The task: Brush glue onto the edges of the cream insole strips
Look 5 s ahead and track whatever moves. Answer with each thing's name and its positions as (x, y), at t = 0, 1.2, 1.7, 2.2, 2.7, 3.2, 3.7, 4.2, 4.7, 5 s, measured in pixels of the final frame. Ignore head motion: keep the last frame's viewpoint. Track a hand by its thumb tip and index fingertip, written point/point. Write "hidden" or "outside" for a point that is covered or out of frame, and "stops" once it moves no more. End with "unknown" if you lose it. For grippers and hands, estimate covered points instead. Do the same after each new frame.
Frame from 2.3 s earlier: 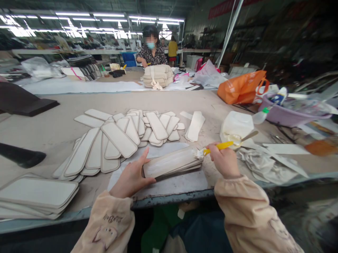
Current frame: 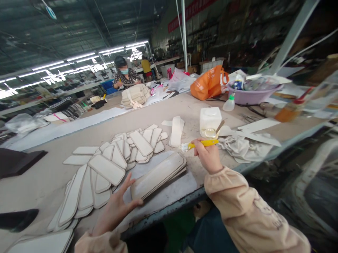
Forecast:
yellow-handled glue brush: (201, 144) (227, 132) (205, 138) (179, 150) (177, 152) (177, 153) (177, 152) (158, 181) (179, 154) (180, 152)
rounded beige insole piece with dark edge: (158, 175) (158, 175) (158, 175) (158, 175) (158, 175) (158, 175) (158, 175) (158, 175) (156, 175) (151, 170)
thin cream lining strip: (176, 131) (176, 131) (165, 160) (162, 173) (164, 173) (164, 173) (161, 176) (158, 177) (158, 174) (154, 168)
left hand: (140, 196)/(130, 174) (171, 129)/(171, 132) (138, 170)/(136, 171) (134, 186)/(134, 194) (134, 188)/(132, 194) (135, 191)/(131, 193) (137, 191)/(132, 192) (139, 190)/(133, 192) (132, 183)/(128, 183) (122, 172)/(119, 173)
right hand: (196, 141)/(193, 146) (225, 128)/(219, 128) (192, 142)/(198, 140) (173, 152)/(175, 149) (171, 154)/(173, 152) (169, 154)/(172, 152) (172, 155)/(172, 151) (155, 189)/(155, 185) (175, 161)/(175, 154) (174, 162)/(175, 154)

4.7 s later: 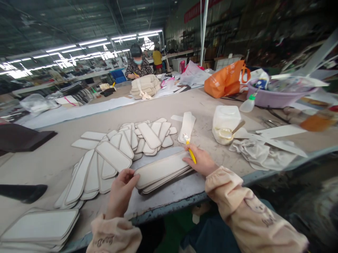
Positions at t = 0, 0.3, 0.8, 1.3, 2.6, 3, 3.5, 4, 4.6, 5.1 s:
yellow-handled glue brush: (190, 151) (193, 149) (194, 151) (193, 151) (195, 151) (197, 149) (199, 149) (195, 152) stops
rounded beige insole piece with dark edge: (163, 169) (159, 163) (159, 161) (158, 161) (164, 160) (159, 160) (161, 159) (162, 161) (161, 160) (160, 163)
thin cream lining strip: (163, 168) (159, 162) (159, 161) (158, 161) (164, 159) (159, 159) (161, 158) (162, 160) (161, 160) (160, 162)
left hand: (140, 174)/(135, 174) (131, 162)/(127, 162) (131, 159)/(129, 154) (132, 162)/(129, 157) (132, 161)/(132, 156) (129, 161)/(131, 154) (131, 161)/(132, 154) (133, 161)/(134, 157) (131, 161)/(133, 156) (152, 162)/(150, 156)
right hand: (186, 158)/(186, 151) (185, 158)/(187, 150) (182, 157)/(190, 150) (180, 159)/(189, 150) (183, 154)/(192, 150) (182, 153)/(194, 148) (183, 154)/(195, 148) (181, 157)/(192, 150) stops

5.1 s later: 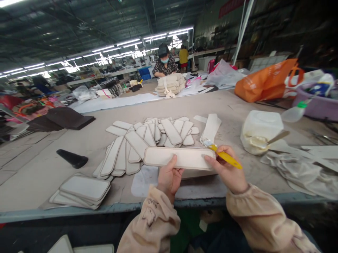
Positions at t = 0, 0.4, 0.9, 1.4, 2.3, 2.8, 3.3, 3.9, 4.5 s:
yellow-handled glue brush: (222, 154) (221, 156) (221, 159) (216, 165) (242, 154) (238, 155) (195, 165) (204, 159) (183, 183)
rounded beige insole piece with dark edge: (180, 159) (178, 159) (178, 160) (183, 167) (164, 131) (169, 133) stops
thin cream lining strip: (180, 158) (178, 159) (178, 159) (183, 166) (163, 131) (169, 132) stops
left hand: (175, 156)/(174, 151) (173, 155)/(169, 149) (171, 154)/(168, 149) (186, 160)/(183, 156) (167, 119)/(166, 119) (175, 185)/(171, 162) (174, 184)/(164, 157) (174, 183)/(163, 154) (173, 181)/(163, 155)
right hand: (206, 158)/(217, 153) (203, 161)/(216, 154) (202, 162)/(214, 156) (203, 174)/(211, 167) (233, 155)/(236, 154) (234, 150)/(225, 152) (193, 161)/(189, 166) (201, 155)/(199, 161) (177, 182)/(178, 185)

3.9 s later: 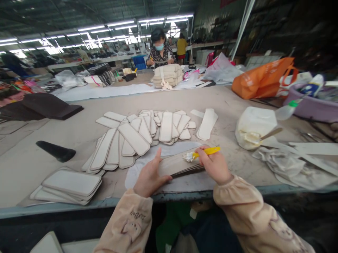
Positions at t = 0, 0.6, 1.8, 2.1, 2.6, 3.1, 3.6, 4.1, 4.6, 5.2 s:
yellow-handled glue brush: (202, 153) (181, 177) (184, 163) (182, 164) (225, 146) (187, 170) (184, 173) (229, 143) (225, 147) (242, 147)
rounded beige insole piece with dark edge: (181, 162) (181, 162) (183, 156) (184, 155) (183, 159) (183, 158) (185, 158) (186, 159) (186, 159) (184, 162)
left hand: (170, 176)/(159, 148) (169, 175)/(159, 148) (166, 181)/(159, 150) (169, 179)/(161, 150) (169, 175)/(163, 149) (169, 175)/(163, 150) (170, 175)/(163, 150) (168, 175)/(163, 150) (170, 177)/(164, 151) (179, 159)/(175, 147)
right hand: (199, 149)/(197, 155) (175, 175)/(175, 178) (181, 158)/(178, 164) (180, 160)/(178, 166) (223, 142)/(218, 147) (183, 167)/(181, 169) (179, 172)/(177, 173) (221, 143)/(222, 140) (218, 150)/(219, 146) (232, 148)/(234, 145)

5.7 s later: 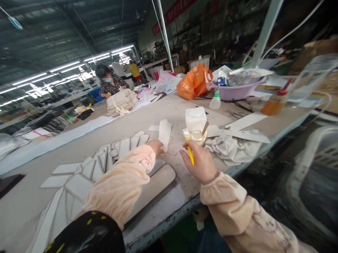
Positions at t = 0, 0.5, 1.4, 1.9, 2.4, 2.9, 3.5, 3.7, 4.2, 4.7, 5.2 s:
yellow-handled glue brush: (189, 149) (191, 147) (190, 147) (191, 146) (194, 142) (175, 158) (169, 167) (169, 166) (168, 167) (163, 171) (158, 185)
thin cream lining strip: (164, 135) (164, 135) (164, 134) (164, 134) (150, 152) (149, 185) (149, 190) (150, 190) (150, 191) (145, 195) (145, 195)
right hand: (184, 151)/(184, 147) (186, 151)/(185, 145) (187, 151)/(184, 144) (188, 150)/(186, 143) (184, 146)/(188, 139) (167, 165)/(170, 157) (165, 172)/(165, 166) (165, 173)/(164, 167) (167, 174)/(164, 167) (160, 178)/(156, 173) (152, 195)/(153, 189)

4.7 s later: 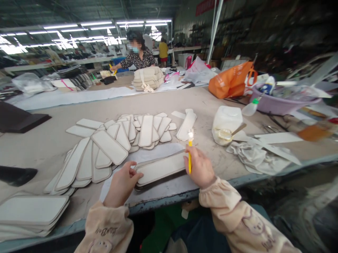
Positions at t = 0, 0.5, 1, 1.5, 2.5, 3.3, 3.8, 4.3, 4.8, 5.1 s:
yellow-handled glue brush: (190, 153) (181, 163) (198, 155) (202, 152) (190, 166) (191, 160) (189, 162) stops
rounded beige insole piece with dark edge: (162, 169) (162, 169) (167, 167) (157, 161) (150, 168) (152, 162) (148, 162) (152, 164) (152, 168) (149, 164)
thin cream lining strip: (162, 168) (162, 168) (167, 167) (157, 160) (149, 168) (151, 162) (147, 162) (151, 163) (151, 167) (149, 164)
left hand: (141, 172)/(137, 165) (140, 172)/(137, 166) (139, 174)/(137, 170) (120, 156)/(118, 154) (118, 155)/(123, 153) (150, 159)/(150, 155) (154, 159)/(151, 154) (146, 156)/(146, 153) (109, 155)/(112, 149) (136, 156)/(138, 149)
right hand: (185, 159)/(183, 152) (174, 170)/(176, 165) (189, 159)/(194, 153) (185, 159)/(197, 151) (174, 168)/(184, 162) (176, 165)/(186, 158) (174, 168)/(182, 161) (175, 171)/(186, 165) (176, 173)/(187, 165) (175, 171)/(185, 163)

